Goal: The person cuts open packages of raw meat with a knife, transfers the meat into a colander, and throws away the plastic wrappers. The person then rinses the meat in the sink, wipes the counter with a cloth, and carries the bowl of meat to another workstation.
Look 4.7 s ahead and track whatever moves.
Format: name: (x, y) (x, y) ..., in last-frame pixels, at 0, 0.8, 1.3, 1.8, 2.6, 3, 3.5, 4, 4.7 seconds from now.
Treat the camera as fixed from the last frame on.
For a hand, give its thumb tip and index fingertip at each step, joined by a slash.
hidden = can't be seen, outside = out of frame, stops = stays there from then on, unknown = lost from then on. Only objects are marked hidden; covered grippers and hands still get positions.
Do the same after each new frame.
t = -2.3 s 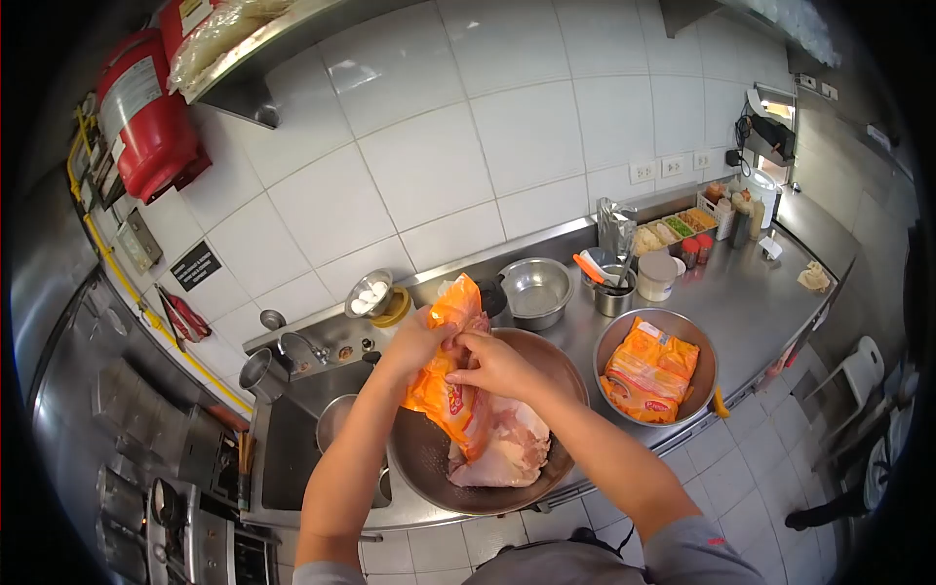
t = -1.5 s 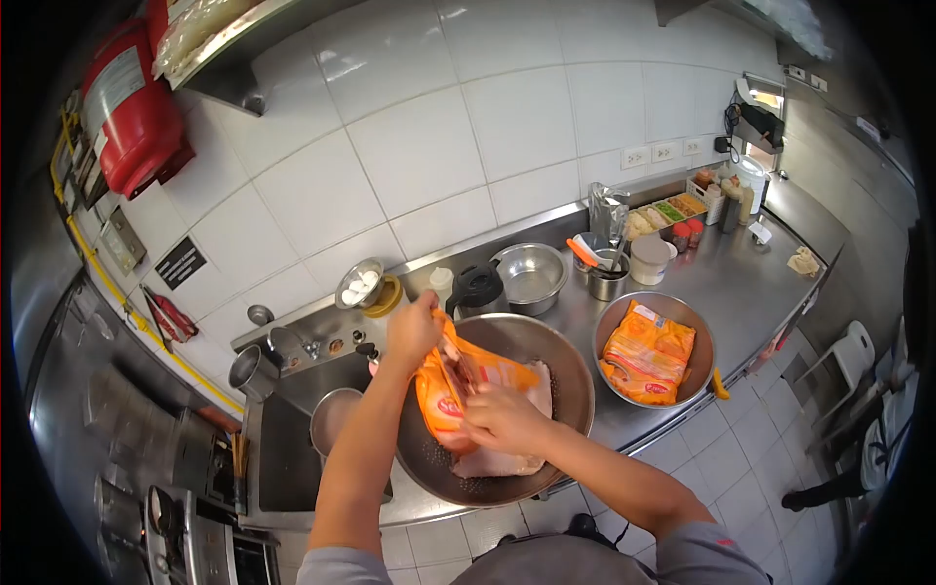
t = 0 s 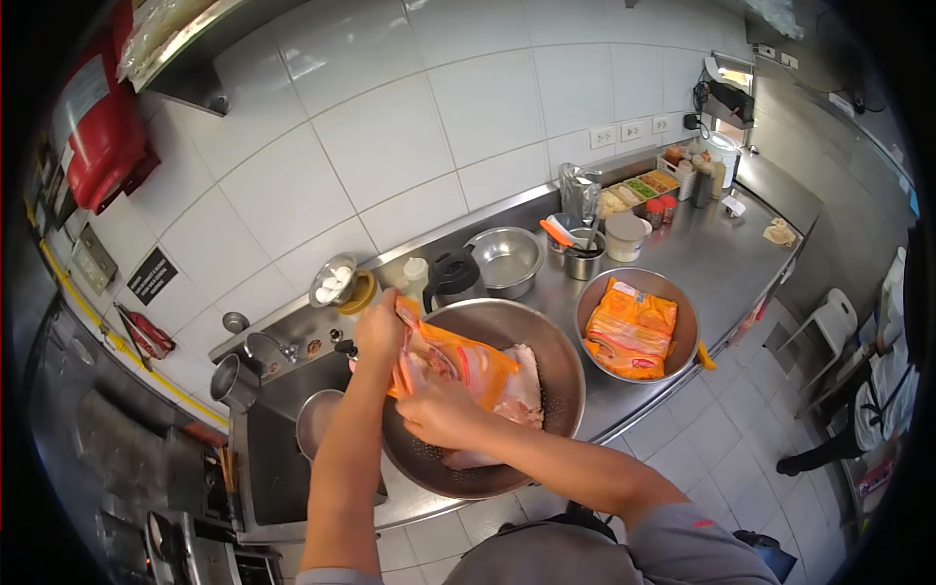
orange plastic chicken bag: (456, 366) (440, 404) (454, 396) (450, 348) (554, 282) (520, 315) (446, 364) (249, 425) (221, 510)
slab of raw chicken: (433, 366) hidden hidden hidden (524, 408) (468, 431) stops
left hand: (395, 302)/(394, 292) (455, 483)/(410, 410) (392, 380)/(401, 374) (453, 249)/(447, 254) (480, 422)/(480, 396) (423, 419)/(433, 391) (439, 379)/(434, 361) (246, 462)/(230, 454) (220, 521)/(211, 520)
right hand: (408, 415)/(416, 411) (403, 323)/(411, 331) (487, 350)/(503, 327) (450, 311)/(451, 307) (612, 264)/(607, 253) (585, 297)/(571, 289) (464, 379)/(462, 355) (520, 399)/(515, 366) (283, 425)/(293, 405)

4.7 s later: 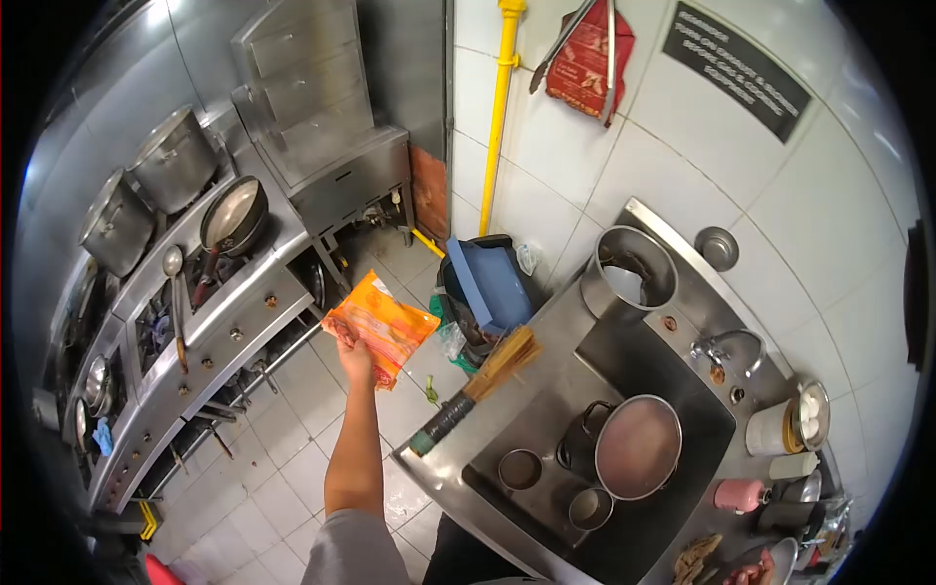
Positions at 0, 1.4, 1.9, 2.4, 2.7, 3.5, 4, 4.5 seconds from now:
left hand: (362, 337)/(347, 318) (540, 385)/(539, 350) outside outside outside outside unknown
right hand: (744, 578)/(757, 559) outside outside outside outside unknown

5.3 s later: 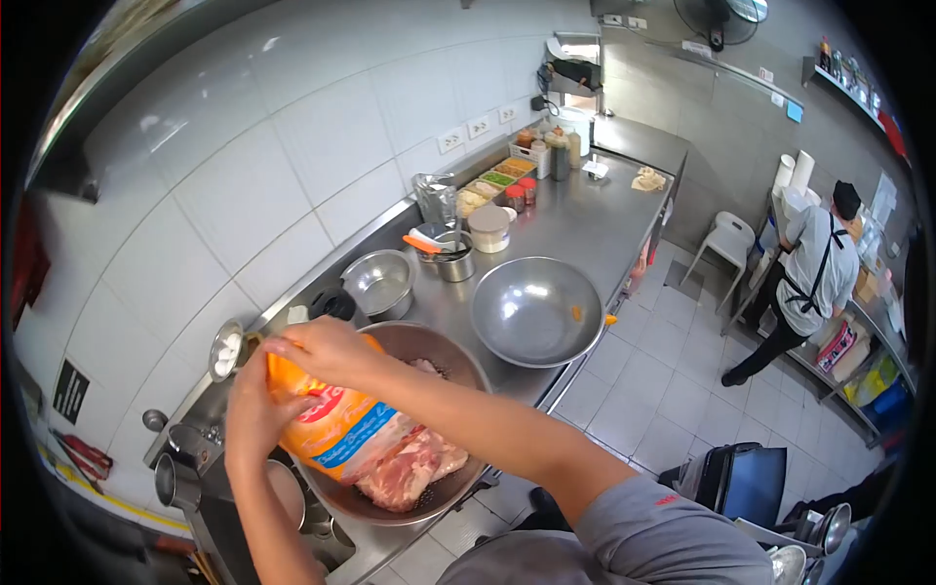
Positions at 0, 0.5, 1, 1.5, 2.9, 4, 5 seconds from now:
orange plastic chicken bag: (336, 414) (331, 414) (319, 402) (300, 390) (306, 400) (308, 411) (303, 424)
yellow-handled knife: (610, 319) (610, 319) (593, 305) (550, 272) (368, 323) hidden (603, 324)
left hand: (309, 388)/(273, 340) (272, 359)/(273, 361) (256, 341)/(258, 354) (239, 329)/(251, 334) (237, 346)/(248, 351) (255, 369)/(258, 370) (267, 395)/(252, 367)
right hand: (271, 351)/(288, 347) (588, 285)/(596, 271) (586, 313)/(582, 299) (574, 286)/(554, 255) (440, 334)/(425, 302) (534, 255)/(527, 237) (296, 414)/(287, 395)

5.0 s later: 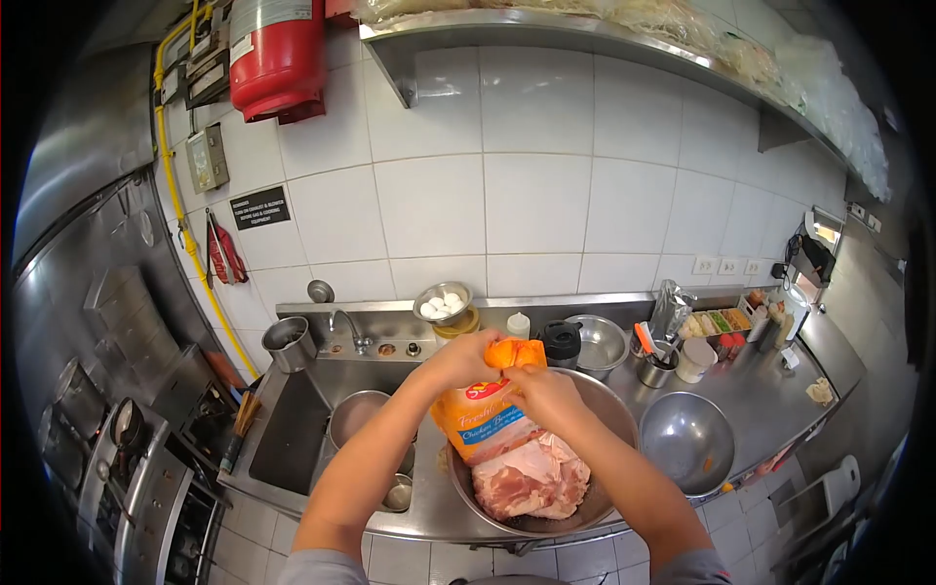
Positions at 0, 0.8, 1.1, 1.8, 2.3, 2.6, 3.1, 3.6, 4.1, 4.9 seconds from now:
orange plastic chicken bag: (487, 402) (497, 403) (512, 400) (518, 398) (502, 404) (486, 399) (507, 395) (506, 390) (509, 405) (501, 436)
slab of raw chicken: hidden hidden hidden hidden (469, 397) (494, 390) (508, 400) (498, 397) (484, 404) (508, 419)
left hand: (501, 366)/(504, 338) (491, 336)/(492, 330) (499, 325)/(498, 317) (502, 338)/(502, 329) (474, 337)/(472, 327) (470, 338)/(480, 320) (494, 368)/(499, 323) (484, 362)/(468, 330) (472, 349)/(473, 346) (526, 362)/(536, 349)
right hand: (509, 394)/(512, 376) (491, 383)/(500, 373) (511, 429)/(514, 419) (466, 390)/(479, 383) (445, 439)/(454, 439) (503, 413)/(517, 414) (476, 448)/(483, 425) (451, 431)/(460, 424) (453, 432)/(462, 436) (533, 375)/(543, 360)

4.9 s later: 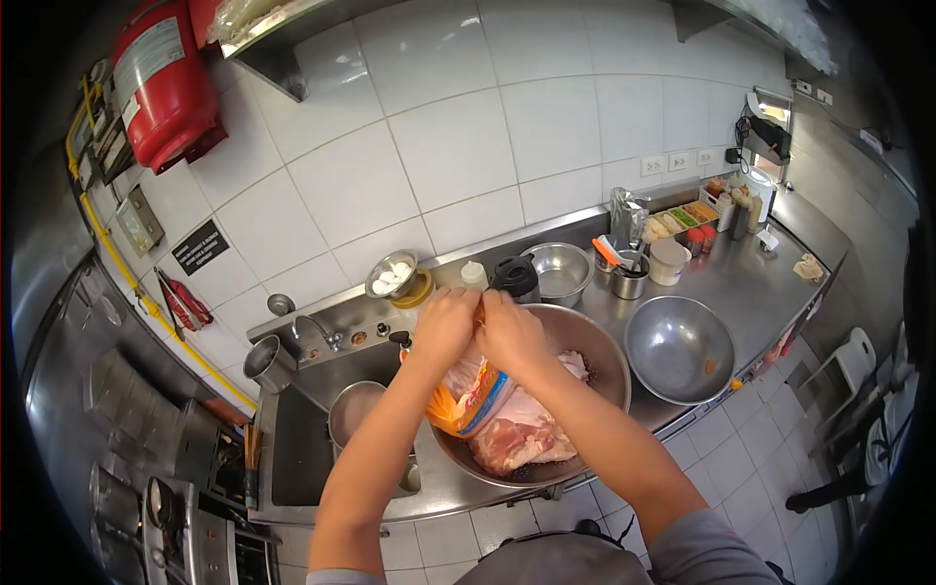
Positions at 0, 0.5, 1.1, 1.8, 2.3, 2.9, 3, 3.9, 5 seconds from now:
orange plastic chicken bag: (468, 392) (468, 384) (478, 385) (516, 390) (540, 419) (528, 408) (542, 415) (532, 373) (384, 335)
slab of raw chicken: (462, 374) (463, 371) (487, 378) (520, 424) hidden hidden hidden (506, 418) (506, 418)
left hand: (471, 309)/(477, 293) (455, 312)/(465, 313) (446, 389)/(410, 350) (470, 387)/(483, 382) (490, 406)/(468, 387) (469, 364)/(469, 366) (493, 344)/(494, 346) (476, 245)/(478, 258) (387, 328)/(394, 316)
right hand: (481, 321)/(488, 303) (488, 334)/(478, 328) (504, 359)/(502, 342) (539, 383)/(538, 342) (559, 374)/(556, 357) (495, 333)/(491, 338) (497, 334)/(494, 335) (483, 346)/(487, 319) (499, 367)/(482, 316)

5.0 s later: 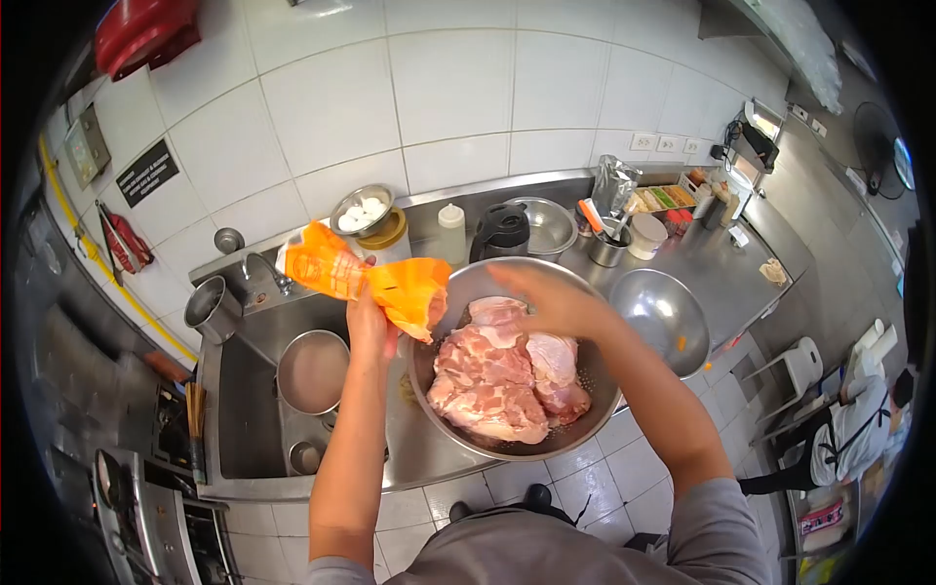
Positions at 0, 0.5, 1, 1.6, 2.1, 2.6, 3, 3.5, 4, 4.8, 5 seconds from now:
orange plastic chicken bag: (366, 278) (291, 379) (209, 495) (180, 453) (242, 427) hidden hidden hidden hidden hidden hidden
steel mixing bowl: (660, 322) (660, 322) (660, 322) (660, 322) (660, 322) (660, 322) (660, 322) (660, 322) (670, 319) (396, 277) (280, 349)
left hand: (372, 269)/(378, 256) (282, 378)/(295, 363) (195, 498)/(200, 480) (176, 447)/(171, 450) (226, 411)/(224, 410) (178, 435)/(182, 433) (135, 424)/(138, 418) (384, 385)/(388, 381) (487, 375)/(483, 356) (321, 405)/(313, 356) (245, 404)/(244, 391)
right hand: (508, 326)/(490, 265) (559, 401)/(556, 365) (518, 385)/(500, 350) (297, 422)/(293, 401) (283, 439)/(290, 426) (302, 450)/(311, 433) (343, 456)/(344, 436) (690, 353)/(710, 342) (665, 374)/(661, 369) (537, 348)/(537, 328) (363, 411)/(365, 386)

